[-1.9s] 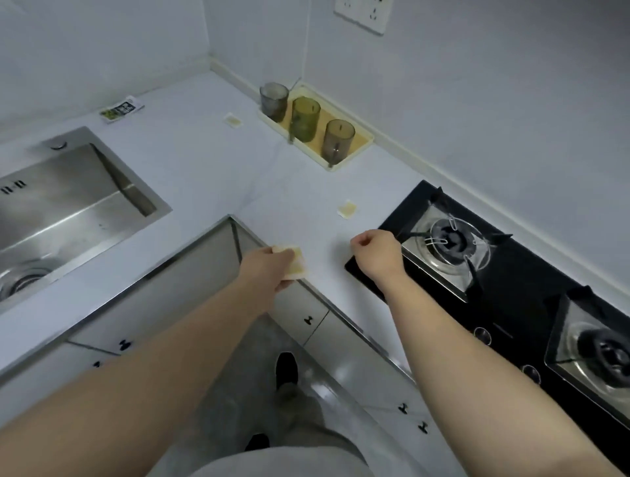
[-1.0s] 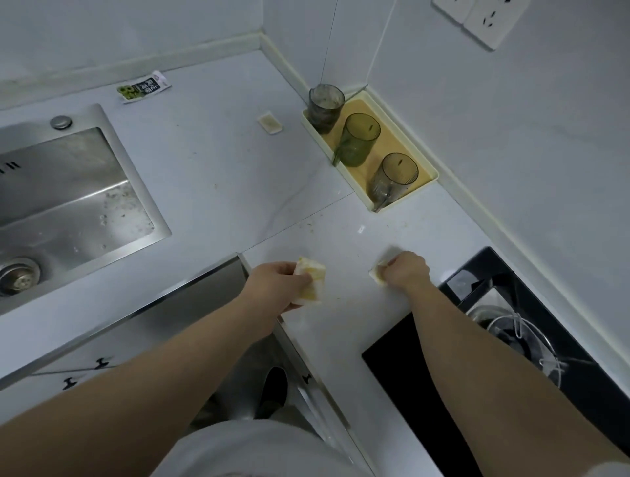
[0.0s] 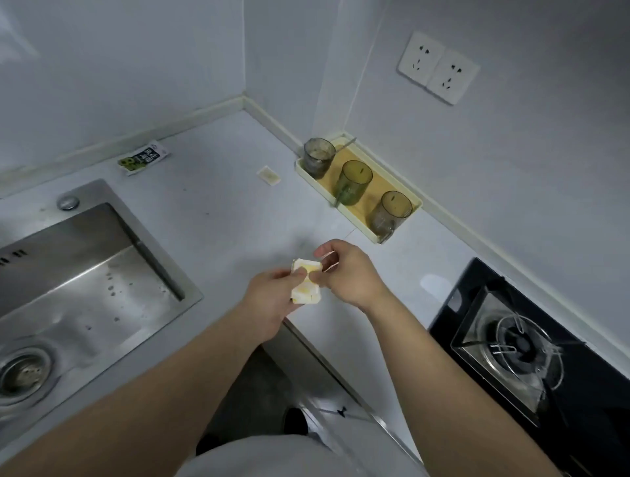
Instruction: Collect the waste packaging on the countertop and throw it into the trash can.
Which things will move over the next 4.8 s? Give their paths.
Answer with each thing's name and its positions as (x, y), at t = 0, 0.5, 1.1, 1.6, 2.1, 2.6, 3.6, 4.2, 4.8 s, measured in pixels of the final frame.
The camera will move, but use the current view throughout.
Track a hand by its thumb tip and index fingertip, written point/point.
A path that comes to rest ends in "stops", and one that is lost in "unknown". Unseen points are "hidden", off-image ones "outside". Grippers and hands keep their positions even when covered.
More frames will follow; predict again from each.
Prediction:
stack of small white-yellow packets: (305, 282) (236, 235) (204, 195) (205, 193) (198, 194) (145, 209) (77, 229) (93, 206) (78, 202)
small white-yellow packet: (306, 280) (236, 234) hidden hidden hidden hidden hidden hidden hidden
small white-yellow packet: (269, 176) (269, 176) (269, 176) (262, 163) (210, 174) (148, 211) (75, 235) (93, 213) (77, 208)
white, black and green snack wrapper: (143, 157) (143, 157) (143, 157) (143, 157) (143, 157) (143, 157) (143, 157) (142, 162) (100, 165)
left hand: (302, 272)/(305, 274) (236, 228)/(231, 225) (201, 190)/(201, 191) (198, 187)/(198, 185) (191, 189)/(190, 189) (141, 203)/(145, 206) (63, 229)/(67, 228) (83, 205)/(86, 205) (68, 202)/(73, 202)
right hand: (313, 274)/(315, 258) (275, 217)/(273, 217) (268, 179)/(274, 176) (267, 157)/(270, 164) (215, 170)/(217, 173) (155, 191)/(155, 196) (140, 169)/(142, 174) (158, 154)/(168, 145) (119, 171)/(127, 169)

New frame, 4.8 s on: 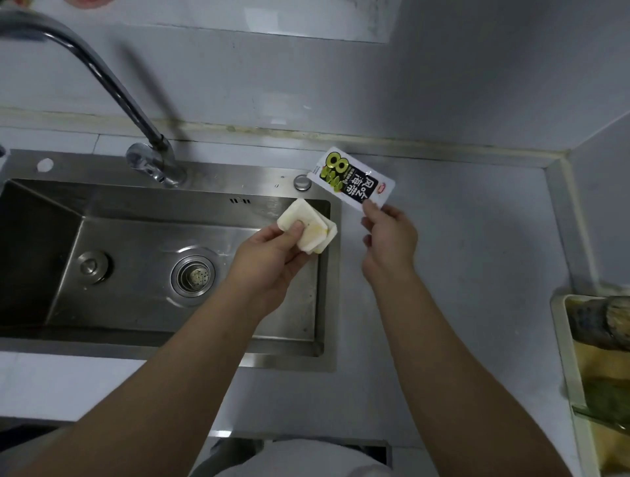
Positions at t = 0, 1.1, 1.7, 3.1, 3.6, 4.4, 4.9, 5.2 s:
stack of small white-yellow packets: (309, 227) outside outside outside outside outside outside outside
white, black and green snack wrapper: (351, 180) outside outside outside outside outside outside outside
left hand: (301, 226)/(305, 222) outside outside outside outside outside outside outside
right hand: (364, 203)/(371, 205) outside outside outside outside outside outside outside

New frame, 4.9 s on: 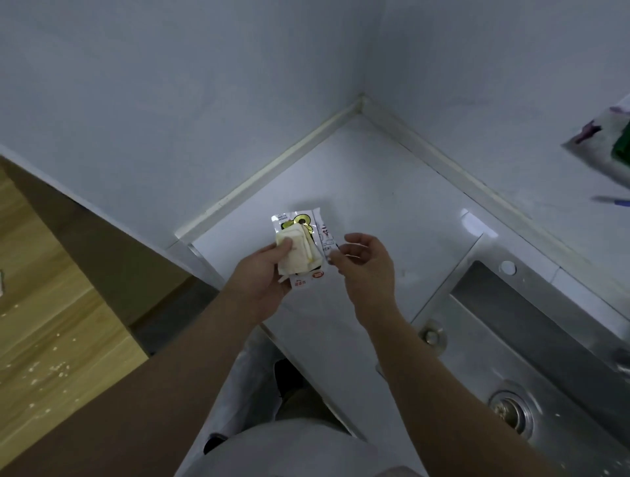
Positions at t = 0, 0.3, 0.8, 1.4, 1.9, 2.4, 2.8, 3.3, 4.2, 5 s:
stack of small white-yellow packets: (297, 252) (218, 282) outside outside outside outside outside outside outside outside
white, black and green snack wrapper: (300, 249) (223, 282) outside outside outside outside outside outside outside outside
small white-yellow packet: (294, 250) (217, 280) hidden hidden hidden hidden hidden hidden hidden hidden
white printed sachet: (322, 236) (251, 261) hidden hidden hidden hidden hidden hidden hidden hidden
left hand: (290, 242)/(300, 244) (210, 276)/(227, 270) outside outside outside outside outside outside outside outside
right hand: (331, 252)/(344, 240) (252, 289)/(261, 274) outside outside outside outside outside outside outside outside

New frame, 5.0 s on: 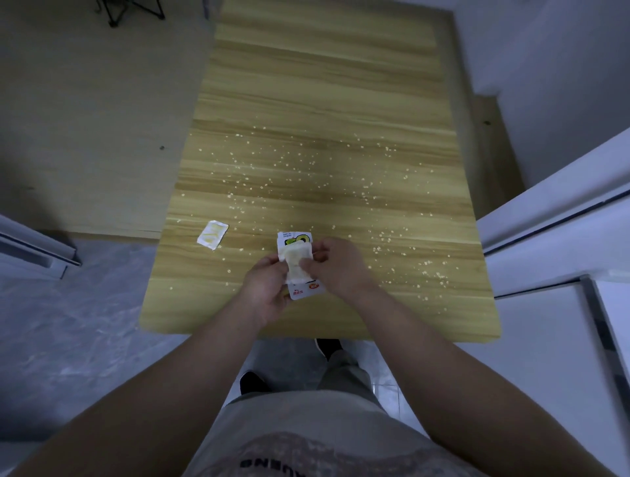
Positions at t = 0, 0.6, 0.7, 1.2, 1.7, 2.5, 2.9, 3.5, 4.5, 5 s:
stack of small white-yellow packets: (297, 264) (217, 269) (200, 271) (163, 268) (153, 276) outside outside outside outside outside
white, black and green snack wrapper: (300, 266) (216, 271) (200, 272) (163, 266) (152, 274) outside outside outside outside outside
small white-yellow packet: (298, 262) (223, 268) (207, 272) hidden hidden hidden hidden hidden hidden hidden
small white-yellow packet: (213, 234) (213, 234) (213, 234) (209, 236) (198, 228) (28, 465) outside hidden hidden hidden
left hand: (294, 265)/(296, 254) (215, 265)/(219, 261) (196, 268)/(202, 263) (159, 269)/(163, 263) (148, 276)/(153, 273) (21, 475)/(21, 465) outside outside outside unknown
right hand: (303, 260)/(304, 253) (251, 229)/(253, 233) (242, 225)/(243, 228) (208, 234)/(226, 209) (196, 227)/(197, 220) (10, 476)/outside outside outside outside unknown

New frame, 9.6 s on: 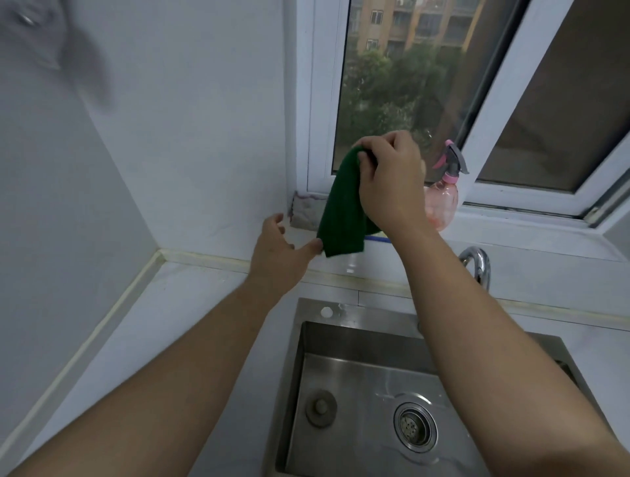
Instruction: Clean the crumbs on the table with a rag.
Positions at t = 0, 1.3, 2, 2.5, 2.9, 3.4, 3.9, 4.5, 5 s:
green rag: (346, 204) outside outside hidden hidden hidden hidden hidden hidden
right hand: (366, 152)/(359, 146) outside unknown

